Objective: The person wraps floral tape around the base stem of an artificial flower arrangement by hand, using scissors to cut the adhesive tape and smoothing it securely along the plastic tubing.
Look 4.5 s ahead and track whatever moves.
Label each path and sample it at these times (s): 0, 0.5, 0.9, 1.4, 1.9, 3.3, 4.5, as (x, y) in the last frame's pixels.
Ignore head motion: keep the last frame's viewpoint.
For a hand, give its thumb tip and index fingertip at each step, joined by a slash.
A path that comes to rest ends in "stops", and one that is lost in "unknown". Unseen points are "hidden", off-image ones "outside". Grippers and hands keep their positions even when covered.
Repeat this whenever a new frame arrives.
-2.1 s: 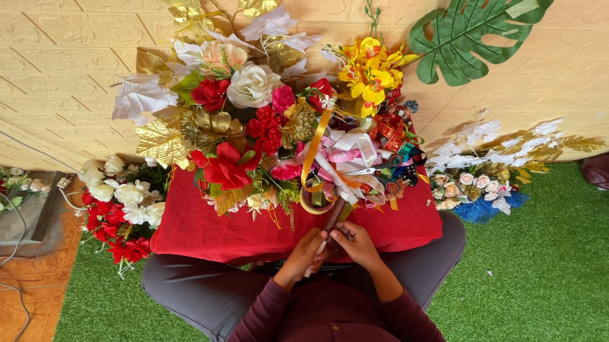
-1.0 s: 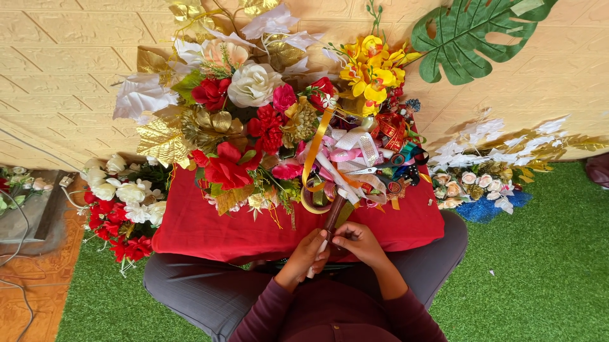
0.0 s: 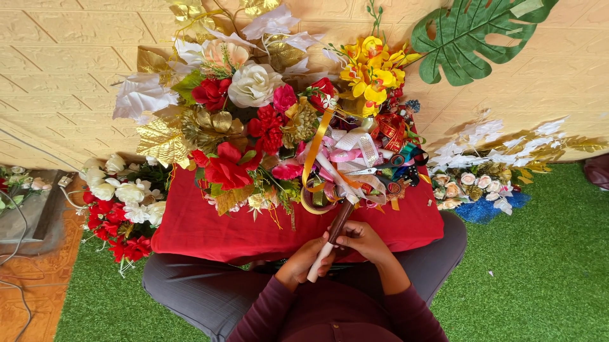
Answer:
white plastic tube wrapped in brown tape: (332, 238) (333, 234) (327, 228) (326, 227) (325, 229) (323, 227) (319, 230)
left hand: (327, 232)/(337, 248) (326, 230)/(334, 247) (320, 229)/(329, 244) (325, 230)/(327, 244) (327, 233)/(329, 246) (324, 232)/(327, 243) (312, 229)/(325, 240)
right hand: (335, 239)/(330, 234) (334, 236)/(330, 226) (333, 238)/(332, 237) (334, 237)/(333, 238) (336, 228)/(331, 226) (332, 245)/(328, 244) (332, 243)/(332, 247)

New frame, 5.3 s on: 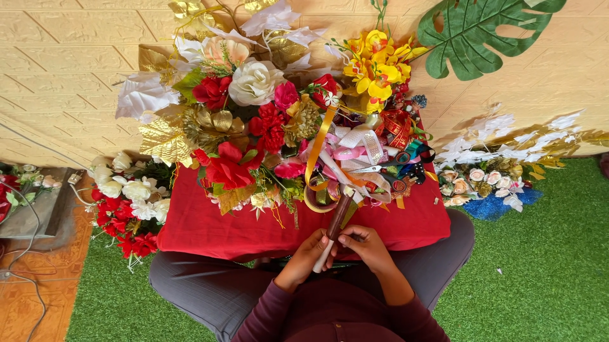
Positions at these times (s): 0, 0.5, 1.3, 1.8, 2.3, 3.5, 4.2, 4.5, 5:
right hand: (339, 239)/(337, 240) (337, 237)/(338, 240) (335, 239)/(336, 241) (337, 234)/(333, 232) (340, 232)/(335, 228) (334, 241)/(333, 240) stops

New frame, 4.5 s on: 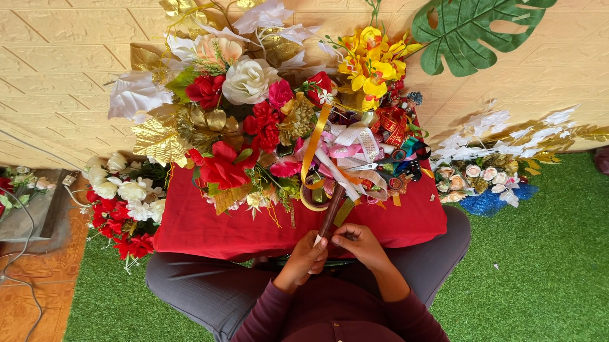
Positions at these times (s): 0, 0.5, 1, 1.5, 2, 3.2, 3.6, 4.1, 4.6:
white plastic tube wrapped in brown tape: (326, 224) (327, 227) (329, 226) (329, 226) (328, 227) (329, 226) (332, 228) (334, 230) (338, 230)
left hand: (325, 237)/(325, 242) (324, 235)/(325, 244) (320, 230)/(329, 240) (321, 230)/(327, 241) (324, 236)/(328, 237) (319, 231)/(332, 236) (320, 232)/(338, 236) (324, 233)/(337, 241) (325, 232)/(335, 244)

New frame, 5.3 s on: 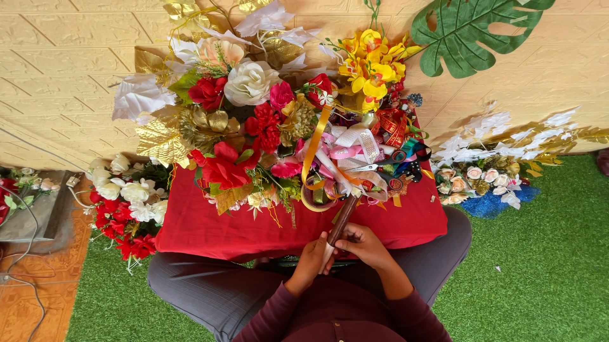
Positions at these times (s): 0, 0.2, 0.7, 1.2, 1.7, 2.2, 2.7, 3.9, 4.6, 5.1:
white plastic tube wrapped in brown tape: (337, 230) (337, 229) (338, 225) (338, 225) (337, 223) (336, 225) (336, 224) (340, 226) (339, 220) (332, 216)
left hand: (323, 233)/(336, 253) (322, 233)/(337, 253) (326, 236)/(333, 253) (326, 236)/(333, 252) (325, 234)/(334, 253) (327, 234)/(333, 256) (327, 234)/(334, 255) (328, 234)/(338, 255) (333, 242)/(332, 246) (327, 240)/(329, 244)

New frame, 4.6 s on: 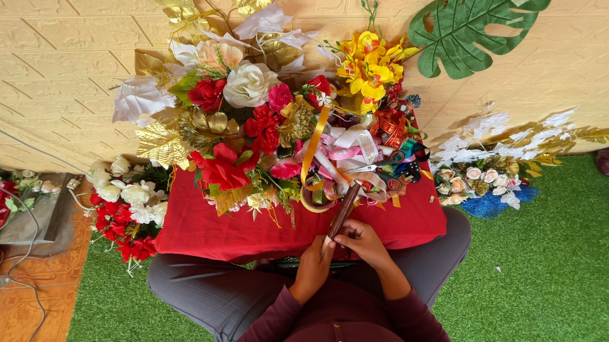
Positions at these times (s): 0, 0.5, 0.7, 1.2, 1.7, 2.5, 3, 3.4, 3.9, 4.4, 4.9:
white plastic tube wrapped in brown tape: (338, 221) (331, 217) (332, 217) (331, 217) (336, 219) (338, 226) (341, 230) (330, 237) (319, 238) (311, 239) (309, 243)
left hand: (332, 243)/(331, 247) (326, 241)/(328, 245) (327, 241)/(328, 247) (322, 237)/(334, 248) (324, 237)/(336, 252) (327, 240)/(342, 261) (331, 242)/(336, 248) (335, 244)/(326, 234) (320, 240)/(324, 233) (314, 235)/(314, 234) (310, 234)/(313, 238)
right hand: (335, 238)/(331, 231) (333, 238)/(336, 240) (335, 236)/(337, 237) (335, 234)/(337, 236) (336, 236)/(338, 238) (338, 240)/(331, 241) (339, 245)/(334, 240) (331, 251)/(328, 252) (329, 252)/(325, 244) (330, 254)/(329, 254) (330, 255)/(330, 256)

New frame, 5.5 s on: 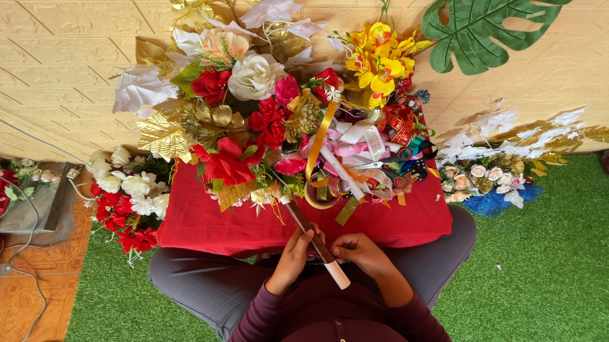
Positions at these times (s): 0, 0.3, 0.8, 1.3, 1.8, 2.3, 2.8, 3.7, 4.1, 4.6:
white plastic tube wrapped in brown tape: (315, 241) (316, 237) (315, 234) (307, 229) (299, 225) (307, 228) (309, 230) stops
left hand: (310, 230)/(320, 231) (309, 230)/(320, 228) (307, 230)/(317, 226) (301, 226)/(310, 223) (291, 224)/(296, 216) (299, 227)/(305, 219) (303, 230)/(308, 221) (313, 231)/(316, 226) stops
right hand: (332, 251)/(331, 254) (328, 253)/(328, 256) (334, 246)/(328, 256) (316, 258)/(312, 257) (326, 249)/(332, 253) (331, 249)/(327, 247) (339, 242)/(342, 238) (344, 236)/(339, 236) stops

